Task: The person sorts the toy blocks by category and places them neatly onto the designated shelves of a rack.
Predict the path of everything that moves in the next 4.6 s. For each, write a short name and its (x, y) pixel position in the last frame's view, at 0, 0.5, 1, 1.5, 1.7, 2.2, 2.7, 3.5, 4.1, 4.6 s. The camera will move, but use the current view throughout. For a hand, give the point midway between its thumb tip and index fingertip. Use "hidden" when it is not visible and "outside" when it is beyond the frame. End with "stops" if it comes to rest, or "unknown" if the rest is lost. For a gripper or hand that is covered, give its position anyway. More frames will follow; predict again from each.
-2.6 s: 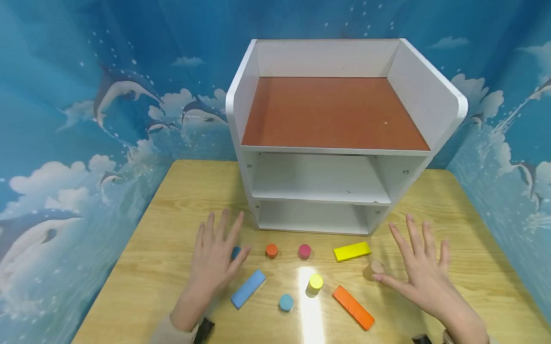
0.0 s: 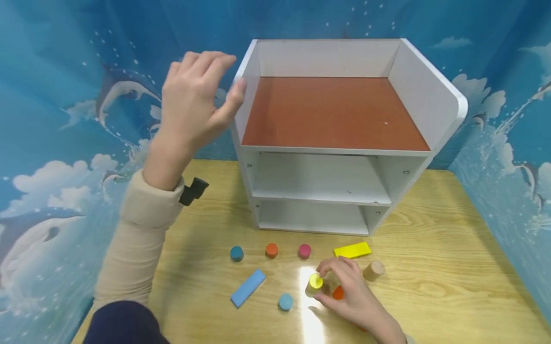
yellow cylinder block: (314, 284) (315, 284) (315, 285) (315, 285) (315, 284) (321, 272) (325, 247) (328, 187) (316, 120) (305, 108)
right hand: (317, 289) (314, 291) (313, 290) (313, 289) (313, 289) (318, 276) (322, 252) (325, 189) (313, 119) (303, 104)

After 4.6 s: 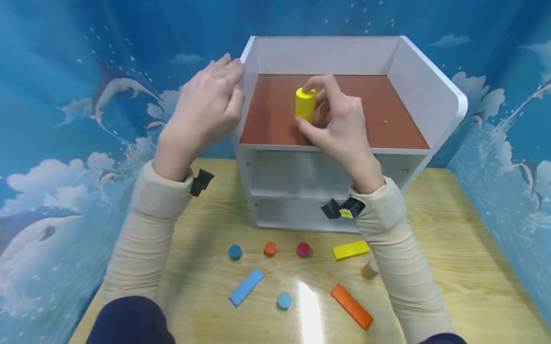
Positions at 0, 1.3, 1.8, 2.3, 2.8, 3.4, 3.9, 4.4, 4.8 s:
right hand: (303, 103) (300, 105) (301, 102) (336, 115) (386, 167) (403, 215) (391, 248) (376, 269) (373, 270)

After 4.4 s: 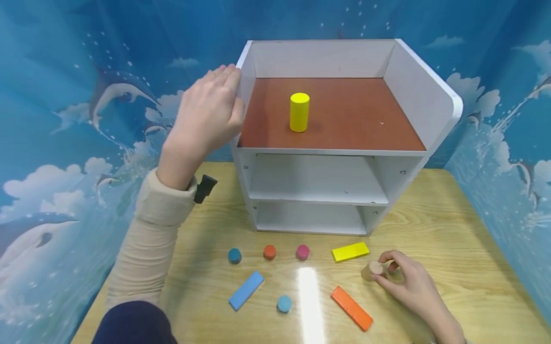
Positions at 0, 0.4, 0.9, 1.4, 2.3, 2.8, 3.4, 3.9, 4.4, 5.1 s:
plain wooden cylinder block: (373, 270) (372, 270) (370, 271) (374, 266) (388, 240) (394, 205) (388, 126) (367, 111) stops
right hand: (375, 270) (373, 271) (368, 272) (374, 268) (386, 238) (397, 207) (391, 122) (366, 106) (362, 107) (370, 106)

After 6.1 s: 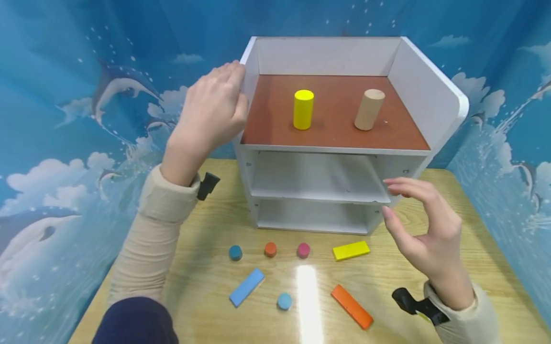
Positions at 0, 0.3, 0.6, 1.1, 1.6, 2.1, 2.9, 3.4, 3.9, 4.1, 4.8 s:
flat orange rectangular block: (352, 307) (352, 307) (352, 307) (352, 307) (351, 303) (350, 301) (353, 280) (361, 245) (363, 200) (361, 186) (357, 173)
right hand: (389, 196) (380, 226) (368, 251) (352, 291) (345, 309) (350, 308) (349, 285) (359, 250) (361, 204) (358, 191) (353, 175)

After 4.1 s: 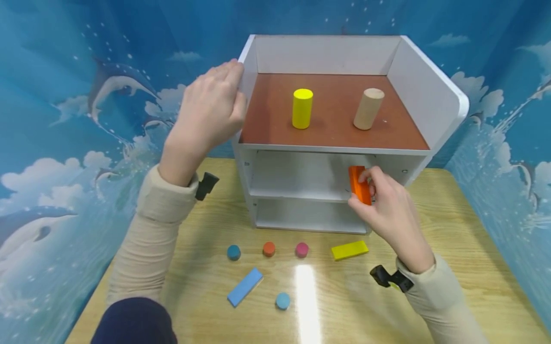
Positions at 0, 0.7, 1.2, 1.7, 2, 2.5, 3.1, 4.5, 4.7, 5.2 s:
flat orange rectangular block: (360, 185) (356, 172) stops
right hand: (357, 190) (352, 175) (350, 174) (348, 173) (348, 174) (348, 172) (350, 173) (355, 249) (354, 254) (351, 262)

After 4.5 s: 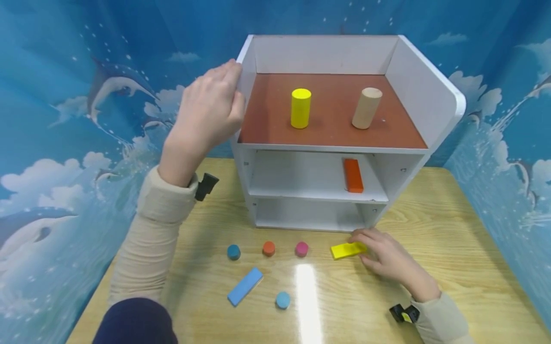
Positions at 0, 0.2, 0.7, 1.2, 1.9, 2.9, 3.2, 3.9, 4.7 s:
flat yellow rectangular block: (349, 249) (347, 250) (348, 257) (345, 262) (342, 249) (331, 194) (327, 178) (317, 170) (313, 169)
right hand: (354, 248) (354, 253) (350, 261) (346, 267) (342, 255) (332, 201) (325, 183) (313, 172) (313, 173)

